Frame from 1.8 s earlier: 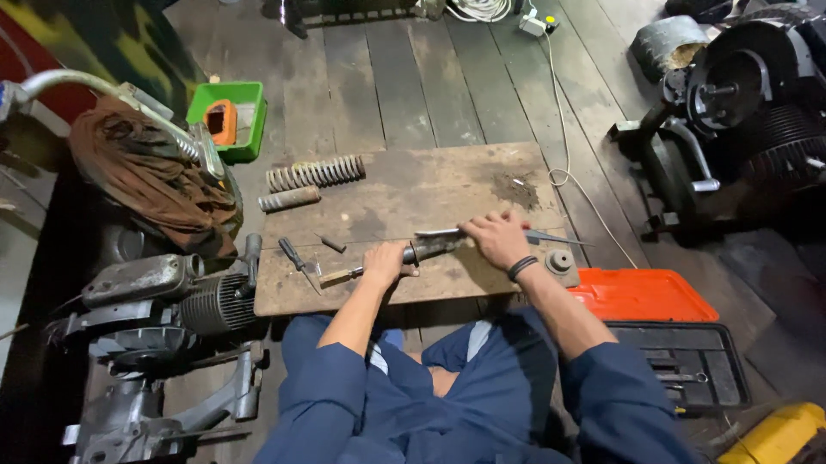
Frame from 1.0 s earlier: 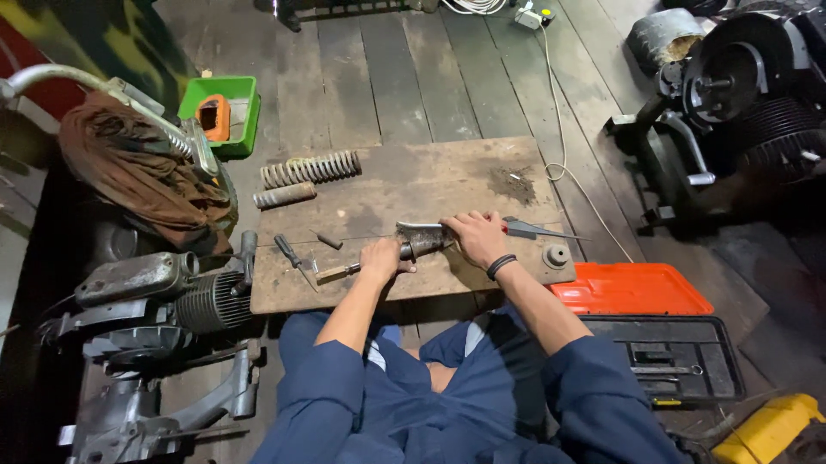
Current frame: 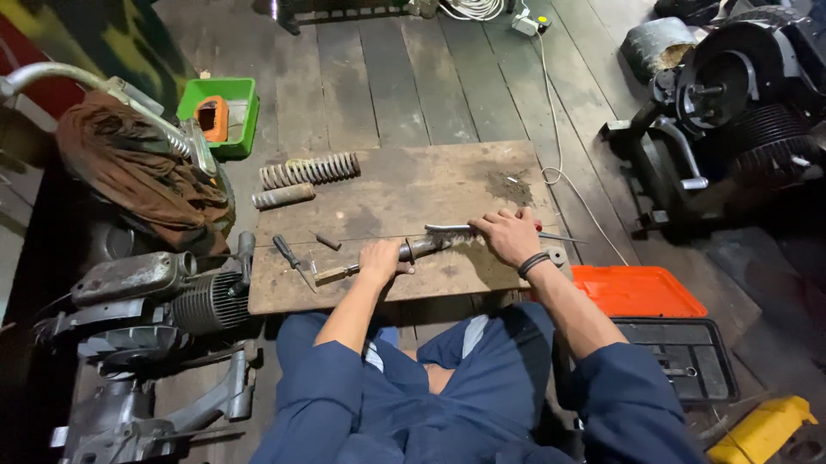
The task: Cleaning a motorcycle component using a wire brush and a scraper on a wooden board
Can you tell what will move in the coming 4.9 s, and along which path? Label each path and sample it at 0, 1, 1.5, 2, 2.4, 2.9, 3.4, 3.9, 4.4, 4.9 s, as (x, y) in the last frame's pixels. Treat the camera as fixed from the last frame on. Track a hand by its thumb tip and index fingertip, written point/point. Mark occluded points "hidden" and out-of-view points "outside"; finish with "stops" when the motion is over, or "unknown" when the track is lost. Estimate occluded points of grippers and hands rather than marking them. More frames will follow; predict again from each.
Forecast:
wire brush with red handle: (480, 227) (436, 229) (442, 232) (440, 231) (445, 233) (465, 233) (449, 219) (498, 228) (459, 224) (455, 217)
left hand: (413, 270)/(398, 253) (405, 242)/(397, 252) (395, 248)/(394, 255) (395, 255)/(393, 257) (397, 257)/(393, 256) (409, 271)/(395, 255) (409, 268)/(399, 254) (412, 270)/(397, 252) (404, 260)/(399, 253) (412, 270)/(397, 255)
right hand: (480, 230)/(477, 227) (431, 231)/(429, 224) (438, 236)/(434, 232) (433, 242)/(430, 232) (440, 245)/(435, 233) (461, 245)/(457, 233) (453, 223)/(444, 214) (500, 232)/(494, 222) (459, 230)/(452, 218) (455, 227)/(450, 213)

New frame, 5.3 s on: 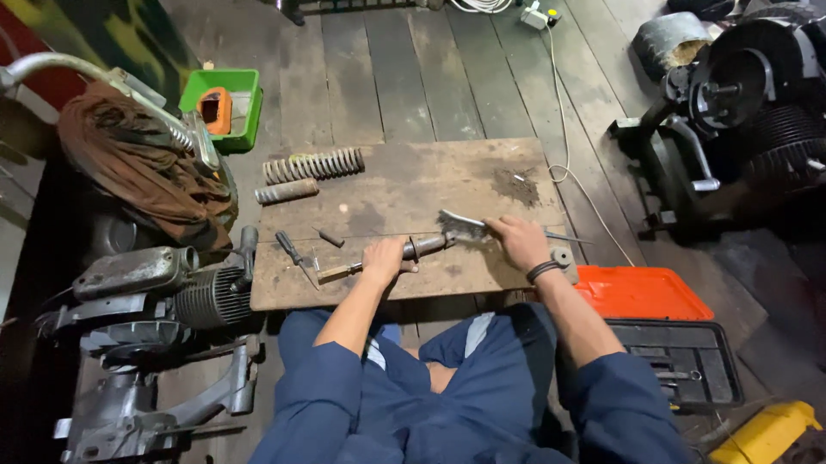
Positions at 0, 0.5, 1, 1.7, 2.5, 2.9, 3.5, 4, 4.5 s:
wire brush with red handle: (492, 227) (455, 225) (474, 219) (464, 217) (456, 223) (504, 233) (488, 229) (462, 220) (505, 215)
left hand: (415, 267)/(402, 252) (410, 246)/(401, 252) (416, 270)/(403, 252) (406, 259)/(403, 252) (416, 273)/(403, 253) stops
right hand: (493, 236)/(488, 224) (456, 235)/(449, 221) (480, 228)/(469, 215) (462, 226)/(459, 213) (457, 226)/(450, 218) (506, 242)/(500, 230) (489, 238)/(482, 226) (464, 227)/(456, 214) (504, 222)/(501, 210)

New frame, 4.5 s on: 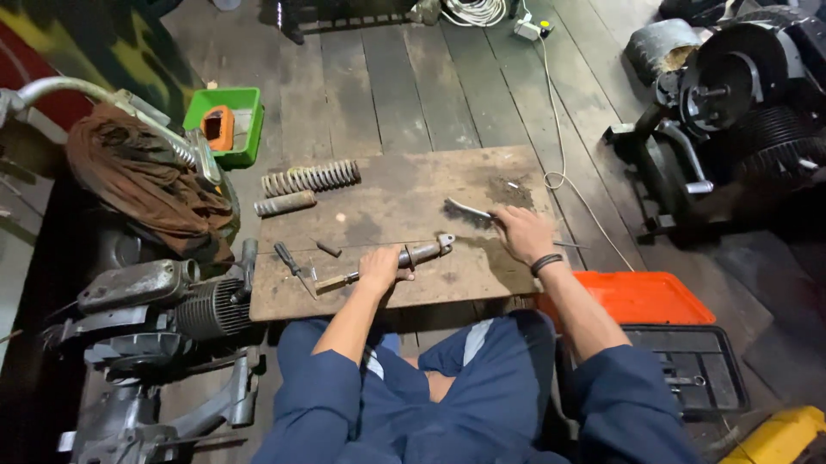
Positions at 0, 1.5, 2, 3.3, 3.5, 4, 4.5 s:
wire brush with red handle: (497, 219) (510, 234) (474, 234) (482, 232) (506, 228) (484, 236) (456, 225)
left hand: (413, 276)/(398, 261) (414, 279)/(397, 260) (411, 279)/(397, 262) (410, 276)/(397, 260) (409, 275)/(396, 258) (410, 274)/(396, 262) (405, 260)/(396, 262)
right hand: (495, 226)/(493, 214) (514, 243)/(509, 231) (479, 238)/(467, 229) (489, 235)/(474, 228) (514, 233)/(503, 225) (485, 241)/(477, 233) (457, 232)/(449, 221)

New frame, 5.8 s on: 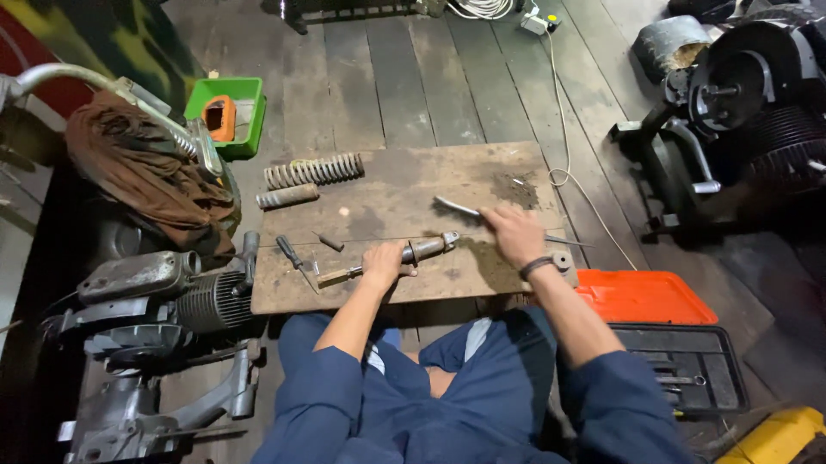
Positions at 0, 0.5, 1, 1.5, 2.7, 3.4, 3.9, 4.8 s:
wire brush with red handle: (485, 215) (515, 234) (480, 227) (467, 226) (501, 254) stops
metal shock absorber body with rod: (388, 260) (390, 260) (390, 260) (388, 261) (376, 243) (391, 228) (387, 234) (392, 224)
left hand: (415, 272)/(402, 255) (418, 274)/(403, 257) (415, 275)/(402, 256) (412, 265)/(402, 257) (398, 242)/(394, 244) (411, 225)/(407, 225) (366, 236)/(352, 226) (394, 199)/(392, 208)
right hand: (488, 222)/(479, 212) (521, 241)/(508, 228) (475, 238)/(469, 222) (464, 240)/(465, 223) (501, 256)/(504, 245) (418, 257)/(424, 245) (414, 255)/(418, 241) (508, 266)/(514, 256)

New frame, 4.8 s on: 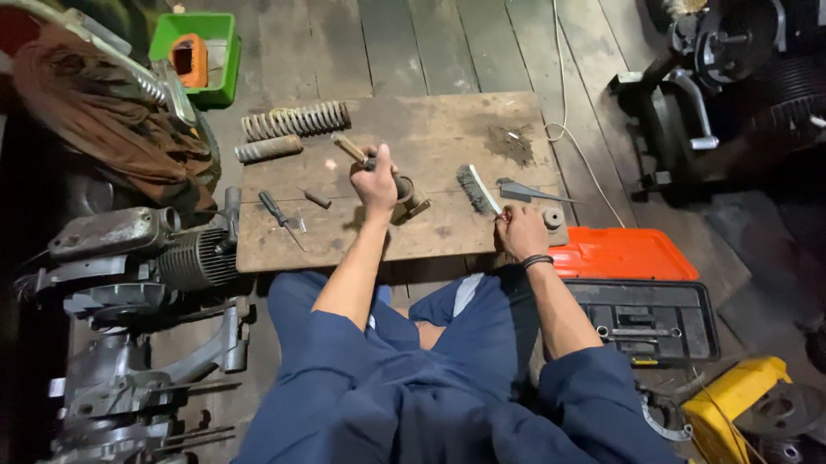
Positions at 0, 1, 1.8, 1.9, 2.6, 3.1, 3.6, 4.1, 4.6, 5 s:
wire brush with red handle: (497, 210) (436, 187) (469, 219) (455, 212) (446, 196) (438, 190) (445, 207) (442, 214) (437, 211) (443, 213)
metal shock absorber body with rod: (382, 174) (386, 174) (387, 179) (388, 180) (400, 189) (379, 186) (377, 185) (369, 192) (362, 192) (353, 184)
left hand: (383, 147)/(382, 157) (385, 146)/(394, 166) (387, 153)/(395, 170) (390, 153)/(397, 173) (414, 168)/(415, 184) (379, 163)/(387, 178) (384, 162)/(386, 177) (369, 166)/(348, 169) (356, 165)/(362, 176) (346, 157)/(351, 164)
right hand: (501, 220)/(507, 210) (443, 216)/(437, 188) (478, 242)/(475, 222) (462, 235)/(459, 212) (453, 217)/(448, 198) (446, 209)/(438, 190) (450, 230)/(458, 223) (448, 238)/(452, 223) (444, 236)/(443, 209) (449, 240)/(451, 215)

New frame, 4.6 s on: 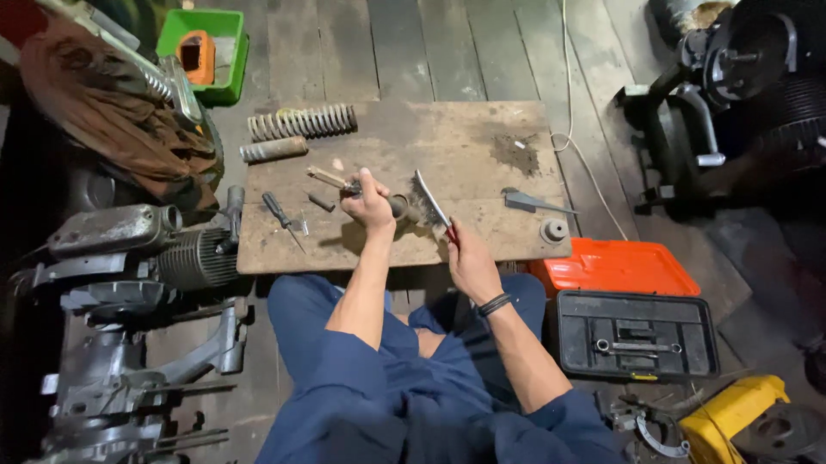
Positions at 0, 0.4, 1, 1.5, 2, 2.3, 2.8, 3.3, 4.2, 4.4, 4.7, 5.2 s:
wire brush with red handle: (444, 219) (450, 222) (458, 230) (446, 225) (440, 217) (454, 201) (453, 211) (454, 209) (435, 200) (453, 221) (431, 195) (434, 198)
metal shock absorber body with rod: (369, 197) (360, 189) (372, 182) (366, 182) (358, 185) (357, 187) (358, 183) (362, 182) (361, 186) (356, 185) (359, 180) (363, 178)
left hand: (364, 170)/(369, 181) (354, 162)/(359, 169) (369, 155)/(371, 172) (358, 153)/(362, 172) (349, 158)/(356, 170) (347, 158)/(344, 163) (348, 155)/(356, 164) (355, 156)/(354, 170) (352, 159)/(350, 168) (347, 159)/(345, 167) (353, 153)/(351, 162) (359, 154)/(358, 165)
right hand: (450, 245)/(451, 218) (455, 249)/(457, 224) (461, 257)/(463, 235) (451, 255)/(451, 234) (443, 242)/(442, 223) (459, 226)/(458, 206) (461, 239)/(458, 216) (461, 235)/(459, 215) (442, 224)/(440, 201) (461, 247)/(457, 224) (435, 218)/(434, 197) (438, 218)/(435, 196)

